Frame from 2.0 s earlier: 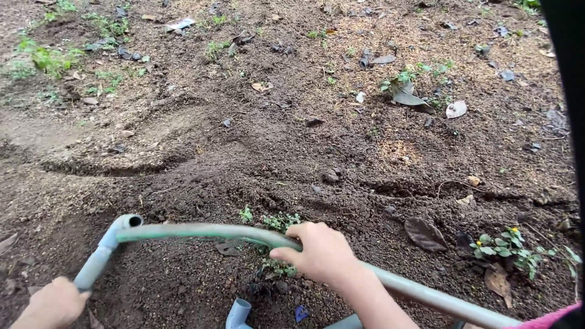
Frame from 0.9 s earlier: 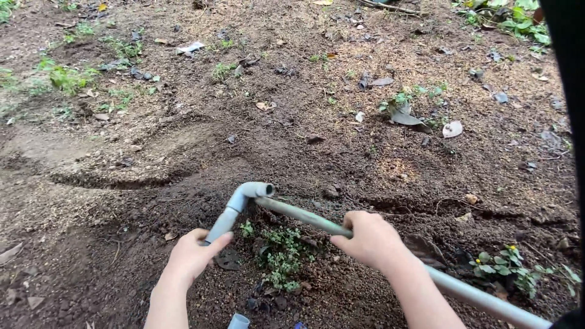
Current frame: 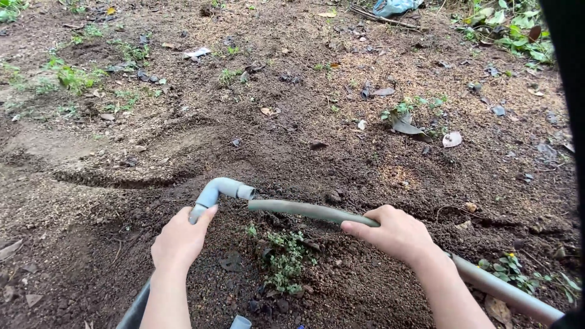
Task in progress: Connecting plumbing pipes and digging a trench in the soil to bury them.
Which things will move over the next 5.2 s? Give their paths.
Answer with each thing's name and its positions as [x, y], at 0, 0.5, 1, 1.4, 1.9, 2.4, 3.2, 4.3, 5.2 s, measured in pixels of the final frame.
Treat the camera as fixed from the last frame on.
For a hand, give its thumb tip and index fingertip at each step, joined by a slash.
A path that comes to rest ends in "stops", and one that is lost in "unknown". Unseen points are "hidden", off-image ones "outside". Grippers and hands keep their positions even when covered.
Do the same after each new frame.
grey pipe with elbow fitting: [196, 216] [197, 216] [202, 216] [223, 216] [242, 239] [236, 234] [220, 241] [224, 257] [215, 261]
pale pipe with green hose end: [454, 261] [457, 258] [460, 251] [439, 263] [446, 282] [433, 274] [418, 304] [395, 315] [388, 315]
left hand: [218, 206]/[199, 211] [216, 206]/[206, 228] [222, 207]/[213, 230] [241, 206]/[231, 235] [259, 226]/[245, 255] [254, 223]/[244, 250] [222, 221]/[220, 258] [211, 237]/[219, 258] [204, 242]/[200, 263]
right hand: [344, 227]/[361, 243] [342, 216]/[367, 241] [344, 212]/[366, 234] [327, 216]/[346, 228] [322, 219]/[327, 232] [310, 222]/[330, 224] [290, 254]/[314, 271] [273, 269]/[276, 272] [258, 273]/[270, 280]

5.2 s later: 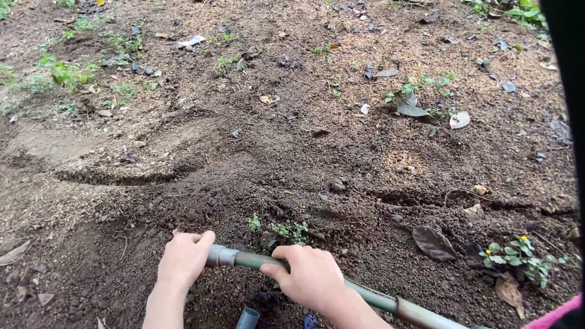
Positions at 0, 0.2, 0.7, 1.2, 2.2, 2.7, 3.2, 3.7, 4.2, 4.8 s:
grey pipe with elbow fitting: [219, 256] [217, 258] [139, 293] stops
pale pipe with green hose end: [398, 306] [392, 307] [380, 296] [370, 301] stops
left hand: [209, 236]/[206, 257] [206, 239]/[205, 260] [284, 232]/[279, 253] [215, 220]/[224, 224] [277, 193]/[271, 216] [206, 197]/[217, 192] [272, 60]/[264, 152] unknown
right hand: [263, 266]/[276, 273] [261, 269]/[272, 273] [269, 271]/[290, 245] [279, 243]/[285, 226] [277, 234]/[281, 214] [196, 252]/[203, 233] unknown

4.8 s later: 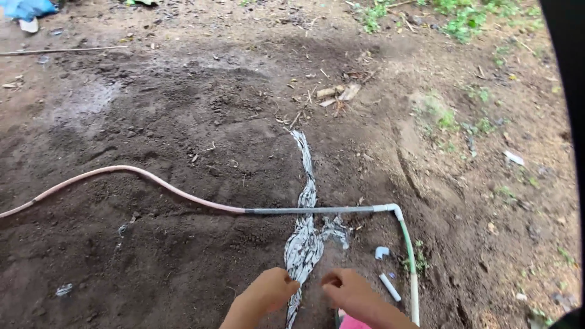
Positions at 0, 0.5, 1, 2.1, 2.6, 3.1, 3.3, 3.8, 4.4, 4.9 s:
left hand: [298, 284]/[283, 291] [325, 200]/[318, 208] [326, 148]/[323, 156] [282, 117]/[279, 124] [295, 110]/[294, 112] [249, 91]/[270, 113] [248, 134]/[229, 138] [139, 223]/[127, 227] [36, 266]/[38, 274] outside
right hand: [327, 289]/[319, 288] [357, 188]/[347, 193] [334, 130]/[327, 133] [294, 106]/[288, 115] [305, 89]/[304, 97] [292, 102]/[291, 111] [276, 113]/[274, 124] [179, 169]/[181, 179] [51, 197]/[56, 207] outside

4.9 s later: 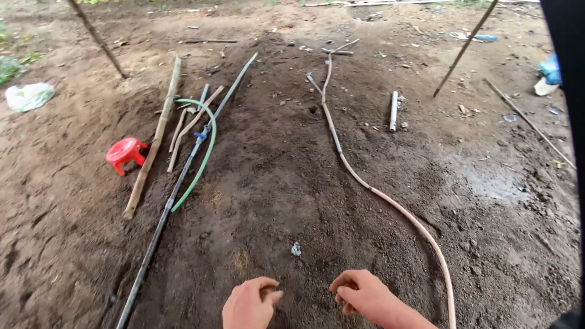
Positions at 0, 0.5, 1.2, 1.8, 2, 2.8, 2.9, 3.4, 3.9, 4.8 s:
left hand: [280, 292]/[278, 287] [219, 194]/[228, 188] [212, 118]/[213, 122] [265, 89]/[272, 98] [266, 98]/[276, 103] [211, 143]/[219, 146] [192, 156]/[201, 159] [131, 210]/[140, 214] outside outside
right hand: [342, 288]/[331, 294] [299, 210]/[292, 213] [261, 117]/[256, 121] [275, 94]/[274, 96] [273, 103]/[269, 102] [208, 140]/[204, 137] [187, 154]/[187, 150] [124, 209]/[126, 202] outside/[98, 326] outside

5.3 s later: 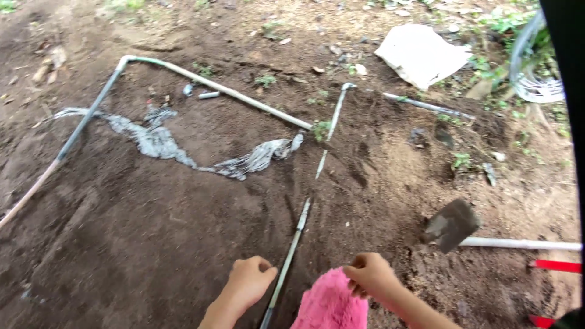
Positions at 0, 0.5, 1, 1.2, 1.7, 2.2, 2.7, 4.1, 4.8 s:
long-handled hoe: [512, 243] [512, 243] [512, 243] [512, 243] [476, 250] [458, 243] [442, 184] [243, 187] [157, 157]
left hand: [272, 267]/[271, 271] [429, 185]/[423, 183] [462, 186]/[462, 183] [519, 227]/[517, 223] [490, 269]/[490, 263] [483, 268]/[482, 263] [512, 205]/[479, 211] [204, 179]/[213, 193] [47, 216]/[67, 219]
right hand: [347, 271]/[349, 277] [430, 214]/[420, 213] [517, 217]/[521, 225] [549, 233]/[551, 238] [484, 252]/[478, 239] [468, 243]/[469, 236] [429, 181]/[421, 176] [310, 81]/[304, 84] [161, 84]/[152, 87]

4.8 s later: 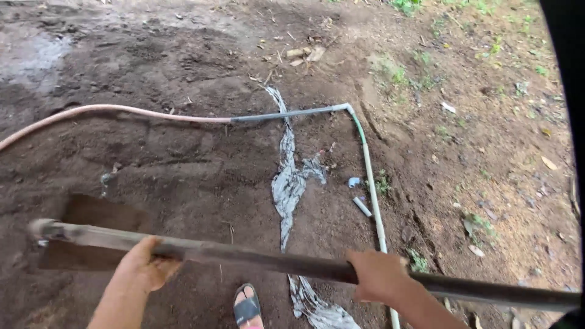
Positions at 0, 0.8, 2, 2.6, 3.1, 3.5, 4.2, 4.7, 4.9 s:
long-handled hoe: [274, 261] [289, 222] [320, 168] [316, 157] [333, 161] [346, 172] [323, 161] [379, 166] [383, 158]
left hand: [155, 237]/[162, 248] [277, 222]/[288, 235] [310, 193]/[320, 195] [309, 172]/[309, 177] [319, 183]/[327, 188] [367, 186]/[374, 195] [293, 185]/[294, 184] [283, 181]/[284, 181] [278, 174]/[282, 181]
right hand: [365, 297]/[353, 274] [322, 229]/[317, 225] [408, 154]/[381, 162] [406, 150]/[383, 158] [418, 140]/[390, 147] [424, 141]/[403, 149] [444, 150]/[445, 150] [464, 143]/[466, 145] [462, 134]/[461, 135]

